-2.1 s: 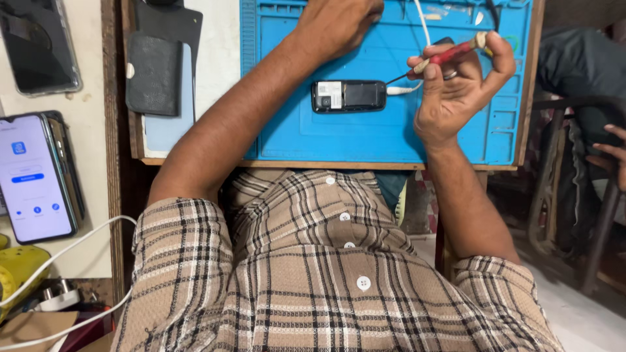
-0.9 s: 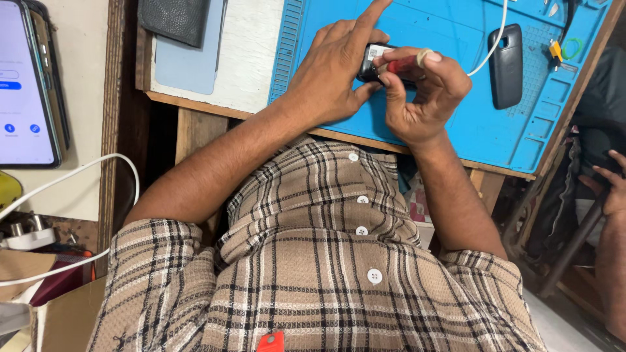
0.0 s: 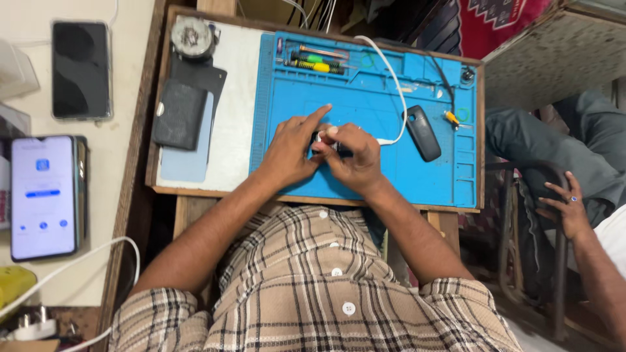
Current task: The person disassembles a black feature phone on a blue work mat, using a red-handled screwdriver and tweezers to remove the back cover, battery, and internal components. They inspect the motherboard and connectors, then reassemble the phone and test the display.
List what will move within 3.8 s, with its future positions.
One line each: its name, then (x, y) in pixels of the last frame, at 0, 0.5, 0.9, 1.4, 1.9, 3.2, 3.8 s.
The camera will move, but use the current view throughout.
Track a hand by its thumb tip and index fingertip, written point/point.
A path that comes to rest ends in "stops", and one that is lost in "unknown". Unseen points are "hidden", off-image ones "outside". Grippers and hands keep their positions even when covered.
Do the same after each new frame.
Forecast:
left hand: (321, 155)/(327, 107) (320, 161)/(327, 133) (321, 162)/(324, 138) (317, 159)/(313, 146) (314, 162)/(309, 149) (316, 161)/(308, 150) (318, 162)/(316, 148)
right hand: (315, 149)/(329, 136) (331, 150)/(336, 134) (321, 157)/(328, 135) (328, 153)/(331, 138) (320, 151)/(330, 133) (318, 152)/(328, 131) (328, 148)/(344, 129)

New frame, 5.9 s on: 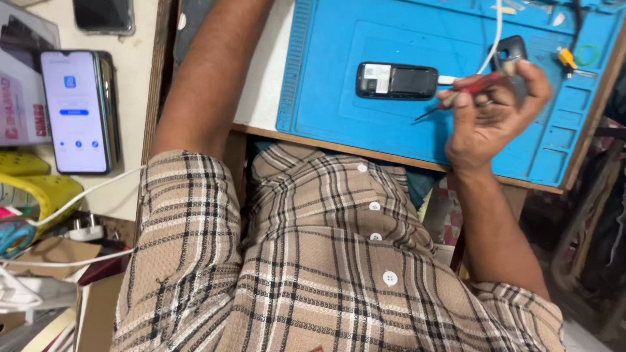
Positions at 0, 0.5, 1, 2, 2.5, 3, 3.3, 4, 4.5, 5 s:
red-handled screwdriver: (468, 90) (458, 100) (396, 41) (380, 46) (385, 44) (378, 52) (374, 68) (380, 71) (382, 63) (375, 58)
right hand: (462, 88)/(516, 68) (455, 101)/(509, 80) (391, 50)/(430, 19) (369, 59)/(397, 28) (367, 62)/(392, 33) (374, 63)/(390, 39) (373, 66)/(387, 45) (377, 77)/(386, 48) (371, 75)/(389, 51) (365, 77)/(388, 48)

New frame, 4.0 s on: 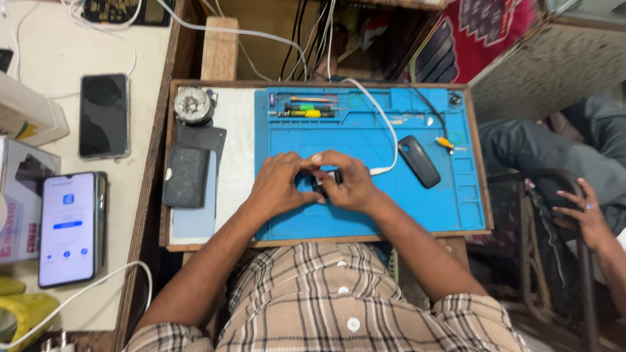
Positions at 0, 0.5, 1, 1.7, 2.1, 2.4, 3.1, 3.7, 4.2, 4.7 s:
red-handled screwdriver: (317, 170) (318, 164) (314, 161) (317, 164) (318, 163) (319, 162) (324, 159) (352, 149) (448, 176) (430, 180)
left hand: (322, 203)/(312, 169) (319, 205)/(309, 173) (316, 202)/(304, 178) (312, 191)/(306, 176) (312, 190)/(307, 176) (313, 189)/(306, 176) (313, 188)/(308, 176) (311, 181)/(306, 177) (342, 145)/(341, 142) unknown
right hand: (316, 174)/(317, 156) (312, 173)/(319, 157) (309, 175)/(318, 156) (315, 169)/(320, 152) (311, 172)/(320, 152) (313, 172)/(323, 151) (320, 166)/(331, 147) (346, 156)/(371, 137) (443, 172)/(483, 164) (421, 179)/(445, 164)

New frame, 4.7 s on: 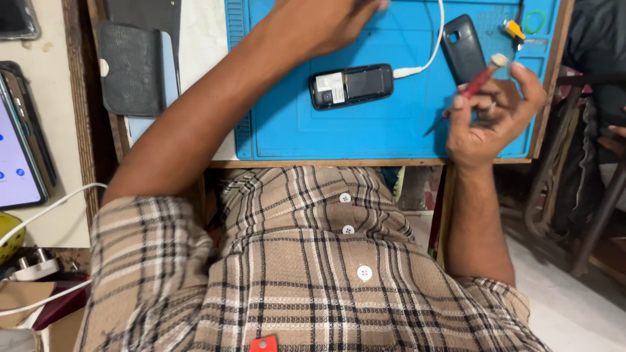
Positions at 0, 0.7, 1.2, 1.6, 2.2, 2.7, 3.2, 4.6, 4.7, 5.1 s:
black feature phone: (351, 86) (347, 86) (338, 80) (335, 76) (337, 34) (348, 31) (345, 33) (355, 39) (356, 38) (342, 38)
red-handled screwdriver: (471, 90) (438, 84) (436, 87) (434, 98) (430, 89) stops
right hand: (460, 89)/(507, 70) (425, 87)/(444, 70) (419, 94)/(440, 76) (392, 95)/(417, 71) (351, 52)/(341, 36) (360, 61)/(353, 45) (357, 64)/(358, 53) (369, 66)/(368, 52) (369, 65)/(368, 51) (356, 62)/(354, 41)

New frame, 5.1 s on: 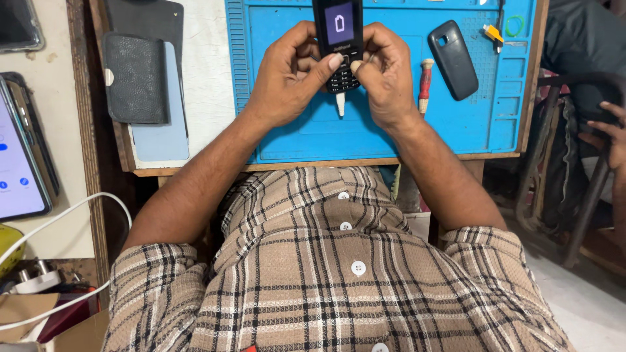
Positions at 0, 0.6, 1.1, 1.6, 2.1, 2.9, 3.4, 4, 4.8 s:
black feature phone: (339, 41) (305, 19) (340, 41) (337, 41) (334, 40) (332, 41) (329, 42) (315, 58) (341, 39)
white charging cable: (340, 105) (351, 74) outside stops
left hand: (335, 56)/(335, 37) (310, 38)/outside (335, 65)/(329, 37) (351, 86)/(315, 8) (348, 83)/(330, 27) (347, 81)/(326, 21) (345, 88)/(322, 31) (330, 109)/(308, 55) (343, 94)/(324, 41)
right hand: (354, 63)/(352, 44) (330, 72)/(348, 61) (359, 60)/(359, 51) (357, 65)/(355, 57) (355, 66)/(354, 59) (354, 62)/(354, 57) (346, 71)/(355, 57) (332, 83)/(324, 80) (359, 66)/(356, 57)

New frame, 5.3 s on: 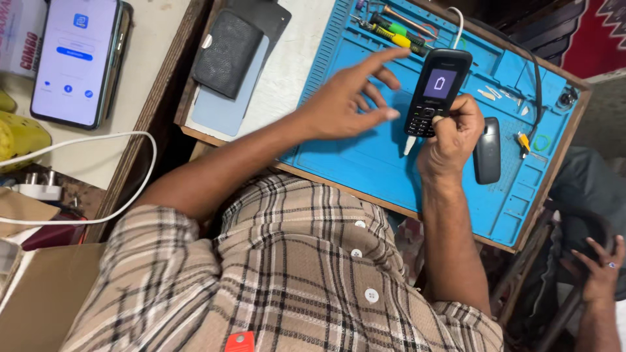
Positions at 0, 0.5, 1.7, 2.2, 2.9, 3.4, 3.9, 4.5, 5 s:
black feature phone: (436, 93) (422, 105) (447, 113) (443, 105) (466, 104) (473, 97) (465, 99) (461, 96) (460, 94)
metal tweezers: hidden hidden hidden (279, 69) (369, 54) (382, 43) stops
left hand: (395, 117)/(410, 49) outside unknown
right hand: (442, 119)/(445, 115) (426, 128)/(425, 128) (447, 135)/(452, 134) (446, 127)/(448, 126) (468, 128)/(470, 126) (472, 121)/(473, 110) (463, 121)/(467, 119) stops

